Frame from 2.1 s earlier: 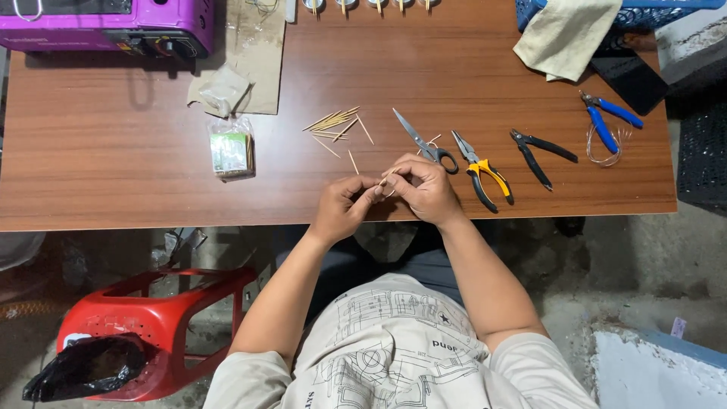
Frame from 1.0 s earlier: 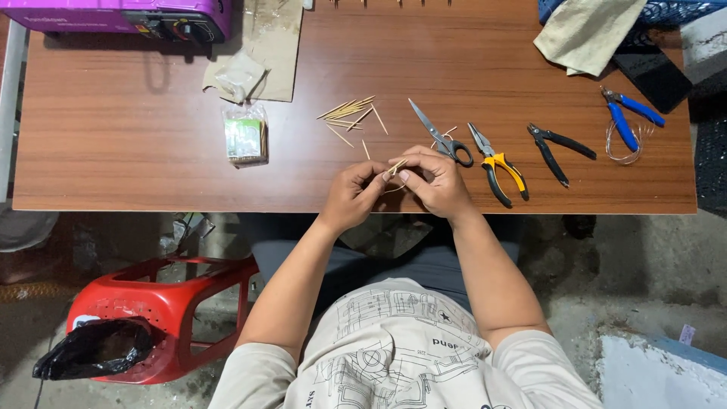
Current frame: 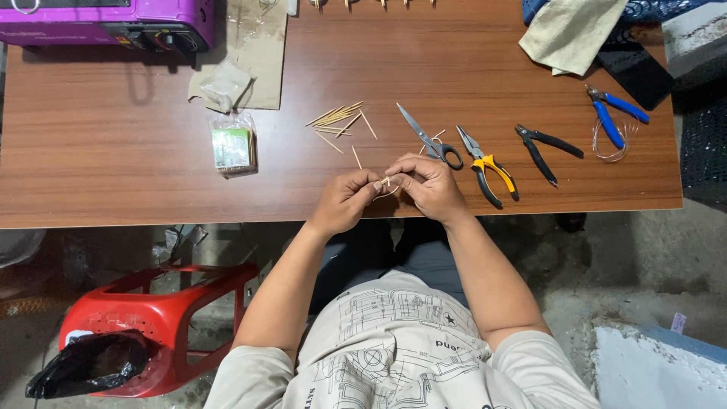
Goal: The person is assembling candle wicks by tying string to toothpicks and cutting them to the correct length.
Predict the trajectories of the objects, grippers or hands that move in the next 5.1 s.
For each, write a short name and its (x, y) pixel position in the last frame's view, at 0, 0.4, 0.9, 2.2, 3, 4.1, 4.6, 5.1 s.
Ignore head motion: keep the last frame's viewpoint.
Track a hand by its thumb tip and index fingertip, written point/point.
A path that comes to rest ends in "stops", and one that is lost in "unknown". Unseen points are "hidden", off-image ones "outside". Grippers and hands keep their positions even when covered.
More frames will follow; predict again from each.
toothpick pair with short wick: (385, 181) (386, 181) (384, 178) (385, 168) (387, 169) (385, 168) (384, 172) (376, 164)
left hand: (379, 183)/(382, 194) (380, 181)/(384, 193) (378, 183)/(383, 179) (380, 174)/(383, 175) (381, 174)/(386, 176) (380, 174)/(384, 176) (382, 177)/(383, 179) (373, 169)/(375, 171)
right hand: (387, 176)/(385, 176) (388, 175)/(386, 177) (388, 171)/(385, 173) (403, 168)/(400, 171) (401, 257)/(397, 252) (381, 251)/(381, 244) (402, 245)/(403, 247) (534, 181)/(537, 176)

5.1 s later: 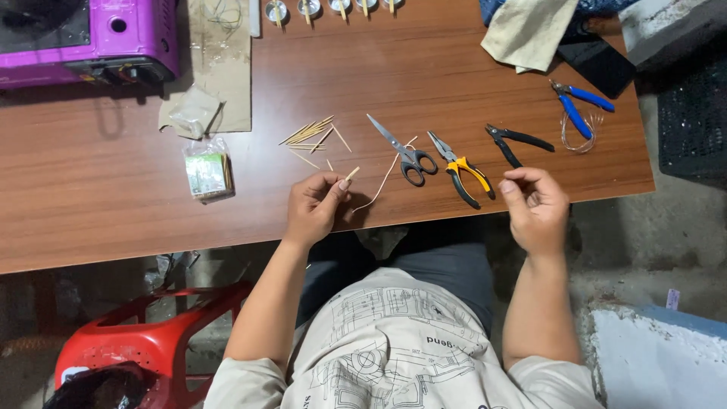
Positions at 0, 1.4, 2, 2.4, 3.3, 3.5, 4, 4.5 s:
toothpick pair with short wick: (349, 176) (353, 181) (349, 178) (334, 169) (318, 155) (313, 154) (354, 163) (382, 185)
coil of thin wire: (579, 134) (620, 112) (558, 110) (380, 174) (362, 181) (357, 180) (379, 186) (381, 162)
left hand: (346, 182)/(349, 184) (346, 187)/(349, 195) (345, 184)/(346, 191) (336, 176)/(340, 178) (319, 164)/(326, 166) (313, 163)/(321, 164) (354, 171)/(358, 172) (376, 194)/(379, 193)
right hand: (504, 180)/(507, 174) (636, 123)/(626, 115) (568, 116)/(572, 109) (400, 168)/(398, 163) (402, 180)/(397, 178) (417, 179)/(413, 176) (434, 174)/(431, 170) (403, 186)/(403, 180)

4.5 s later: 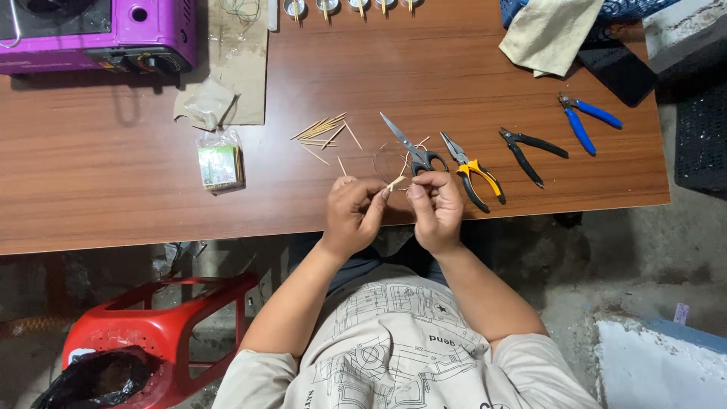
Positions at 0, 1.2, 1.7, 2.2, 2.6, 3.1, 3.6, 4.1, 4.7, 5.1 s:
toothpick pair with short wick: (393, 184) (397, 203) (392, 194) (392, 195) (392, 195) (392, 197) (391, 207) (392, 208) (396, 204) (398, 200)
coil of thin wire: (393, 161) (408, 168) (408, 167) (409, 166) (409, 166) (406, 165) stops
left hand: (387, 193)/(390, 192) (387, 207)/(393, 204) (383, 201)/(386, 205) (388, 201)/(389, 206) (387, 200)/(387, 205) (386, 201)/(388, 204) (393, 208)/(393, 213) (383, 211)/(389, 206) (382, 208)/(392, 200) (376, 209)/(401, 200)
right hand: (415, 186)/(415, 180) (394, 207)/(389, 196) (403, 196)/(394, 201) (398, 193)/(392, 193) (394, 191)/(391, 193) (393, 194)/(391, 191) (396, 205)/(397, 198) (397, 210)/(400, 204) (388, 203)/(392, 196) (392, 200)/(396, 200)

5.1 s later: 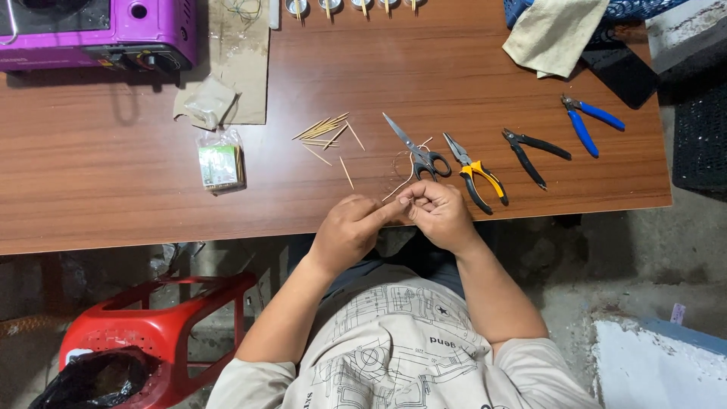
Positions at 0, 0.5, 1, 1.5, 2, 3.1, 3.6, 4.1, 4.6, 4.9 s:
toothpick pair with short wick: (401, 202) (397, 192) (388, 187) (391, 204) (384, 191) (371, 180) stops
coil of thin wire: (404, 167) (406, 164) (404, 164) (407, 167) (410, 163) (404, 172) (405, 176) (427, 172) stops
black-handled scissors: (417, 151) (417, 151) (417, 151) (417, 151) (417, 151) (417, 152) (418, 154) (440, 139) (440, 134) (461, 115)
left hand: (379, 211)/(404, 203) (377, 203)/(390, 191) (369, 199)/(382, 185) (378, 205)/(387, 203) (371, 193)/(380, 190) (359, 186)/(365, 180) stops
right hand: (395, 202)/(399, 202) (388, 210)/(393, 175) (397, 198)/(393, 186) (392, 198)/(388, 199) (399, 195)/(394, 183) (438, 167)/(436, 149) (431, 174)/(436, 153) (448, 161)/(449, 138) (460, 143)/(456, 143) (472, 146)/(474, 147)

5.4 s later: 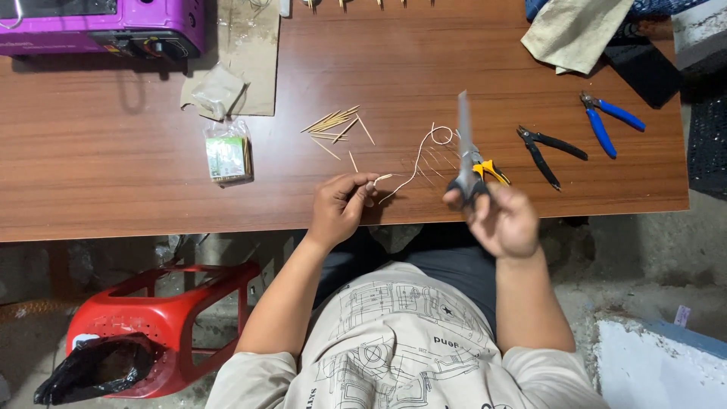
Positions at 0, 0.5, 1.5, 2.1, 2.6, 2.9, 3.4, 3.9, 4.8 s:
toothpick pair with short wick: (381, 178) (380, 177) (375, 172) (373, 172) (372, 171) (372, 172) (368, 168) (364, 166) (369, 172)
coil of thin wire: (431, 164) (438, 159) (440, 154) (438, 156) (438, 158) (436, 160) (433, 183) stops
black-handled scissors: (466, 162) (436, 217) (398, 219) (399, 217) (396, 215) (394, 215) (450, 187) (494, 131) (490, 124)
left hand: (369, 181)/(377, 177) (368, 180)/(375, 176) (367, 178)/(371, 172) (363, 177)/(369, 171) (363, 177)/(369, 172) (363, 178)/(368, 172) (359, 176)/(365, 169) (357, 174)/(363, 163) (360, 177)/(361, 173)
right hand: (501, 189)/(483, 217) (429, 250)/(431, 230) (394, 244)/(391, 229) (393, 245)/(392, 229) (390, 241)/(389, 225) (387, 240)/(388, 224) (436, 213)/(451, 198) (499, 153)/(503, 132) (504, 144)/(499, 128)

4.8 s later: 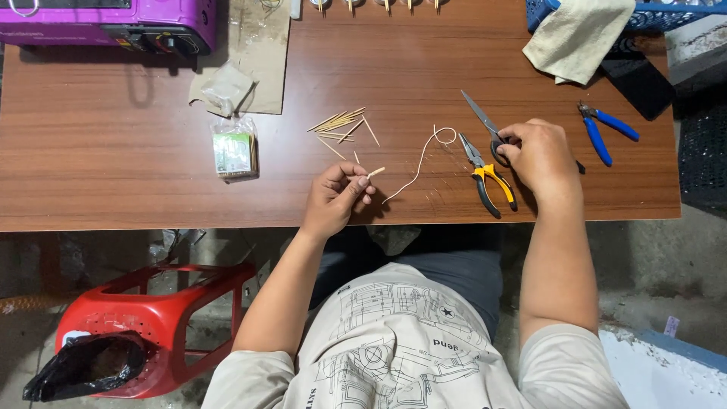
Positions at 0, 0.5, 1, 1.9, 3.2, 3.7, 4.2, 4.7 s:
toothpick pair with short wick: (374, 173) (385, 206) (387, 202) (390, 191) (396, 186) (391, 181) stops
coil of thin wire: (443, 189) (443, 189) (443, 189) (443, 155) (445, 154) stops
left hand: (364, 177)/(365, 173) (380, 204)/(382, 201) (379, 202)/(382, 198) (384, 191)/(384, 187) (388, 191)/(389, 189) (382, 186)/(386, 191) stops
right hand: (505, 150)/(500, 134) (387, 208)/(374, 196) (387, 202)/(385, 196) (387, 195)/(387, 186) (394, 189)/(392, 185) (398, 180)/(395, 185) (397, 185)/(394, 188) (407, 181)/(397, 179)

